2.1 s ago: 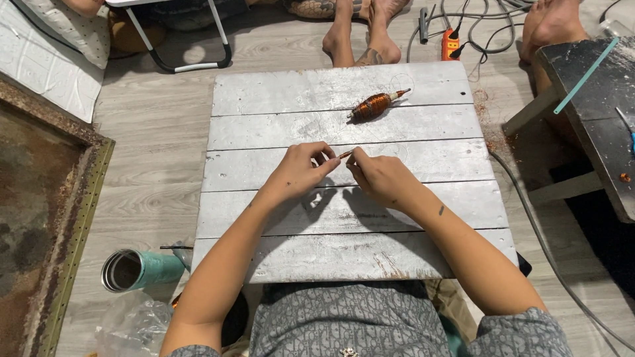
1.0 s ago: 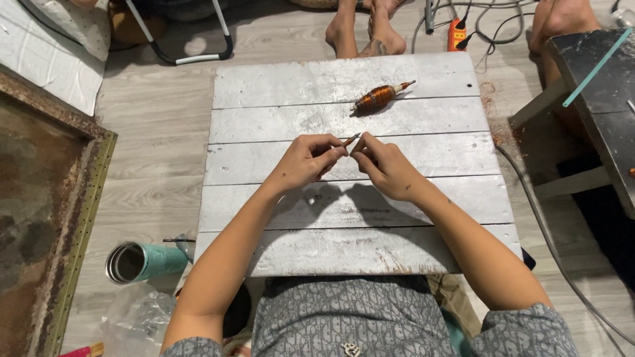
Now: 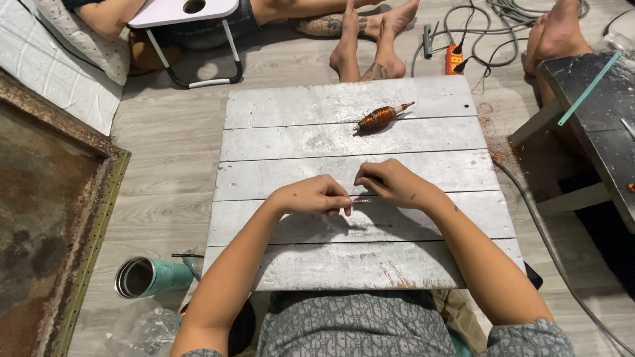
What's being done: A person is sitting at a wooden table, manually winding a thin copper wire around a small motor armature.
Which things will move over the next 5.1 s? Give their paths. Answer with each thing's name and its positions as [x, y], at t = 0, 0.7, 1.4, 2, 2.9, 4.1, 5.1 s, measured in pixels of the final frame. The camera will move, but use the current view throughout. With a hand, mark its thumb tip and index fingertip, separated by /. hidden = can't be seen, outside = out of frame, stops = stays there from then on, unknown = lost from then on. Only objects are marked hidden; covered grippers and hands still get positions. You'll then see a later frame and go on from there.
thin metal rod with copper winding: [349, 201] [343, 160] [321, 139] [322, 141] [320, 155] [353, 172] [314, 158]
left hand: [351, 202]/[349, 216] [344, 160]/[343, 175] [321, 135]/[325, 153] [323, 136]/[325, 156] [325, 135]/[332, 155] [362, 167]/[360, 184] [316, 131]/[321, 151]
right hand: [360, 178]/[359, 182] [355, 177]/[356, 181] [366, 163]/[355, 150] [380, 150]/[376, 143] [372, 155]/[368, 134] [366, 170]/[359, 136] [382, 160]/[376, 156]

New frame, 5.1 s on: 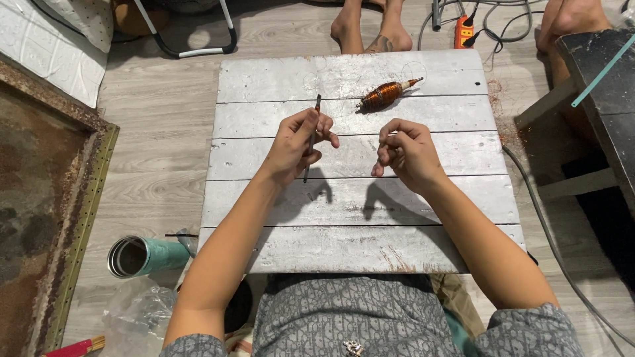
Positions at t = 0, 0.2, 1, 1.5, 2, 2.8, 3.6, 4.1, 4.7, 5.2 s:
thin metal rod with copper winding: [313, 137] [308, 134] [303, 129] [305, 131] [309, 133] [333, 129] [249, 105] [221, 99] [218, 97] [210, 90]
left hand: [316, 107]/[320, 129] [311, 104]/[317, 126] [303, 99]/[310, 120] [307, 101]/[314, 121] [308, 103]/[316, 123] [341, 124]/[344, 139] [240, 69]/[252, 90] [211, 63]/[222, 87] [213, 70]/[218, 93] [206, 66]/[215, 91]
right hand: [385, 139]/[378, 136] [382, 137]/[368, 129] [381, 130]/[377, 149] [382, 133]/[378, 127] [376, 152]/[366, 134] [346, 169]/[342, 152] [486, 80]/[475, 109] [516, 78]/[500, 99] [525, 83]/[502, 101] [489, 88]/[486, 92]

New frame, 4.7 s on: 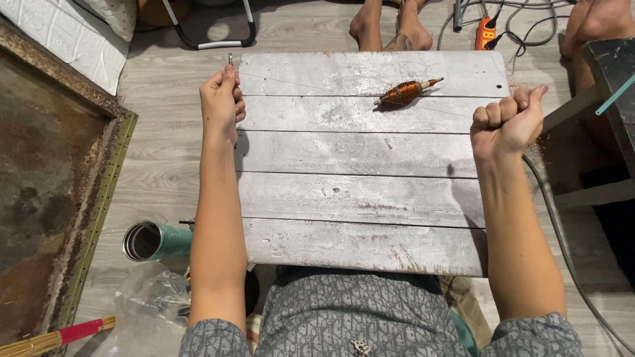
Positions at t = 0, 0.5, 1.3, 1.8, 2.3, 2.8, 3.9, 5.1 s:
thin metal rod with copper winding: [233, 91] [226, 84] [348, 134] [360, 170] [351, 144] [356, 175] [350, 185] [350, 193]
left hand: [230, 64]/[234, 87] [223, 60]/[232, 85] [357, 132]/[351, 146] [354, 173]/[351, 182] [347, 145]/[345, 152] [350, 171]/[346, 177] [348, 184]/[343, 194] [350, 190]/[339, 198]
right hand: [547, 90]/[522, 108] [509, 93]/[506, 97] [359, 144]/[354, 140] [378, 154]/[367, 154] [365, 158]/[360, 163] [369, 158]/[355, 156] [364, 165]/[354, 168] [367, 173]/[348, 166]

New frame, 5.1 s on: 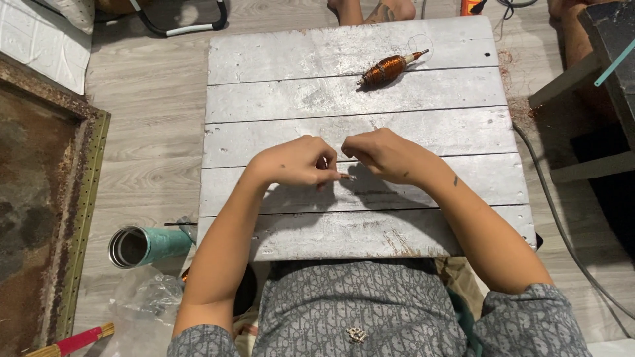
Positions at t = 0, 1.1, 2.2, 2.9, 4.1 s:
thin metal rod with copper winding: [339, 176] [339, 173] [337, 134] [339, 151] [339, 143]
left hand: [338, 172]/[328, 181] [338, 171]/[331, 178] [328, 138]/[335, 148] [338, 154]/[340, 166] [331, 150]/[334, 163]

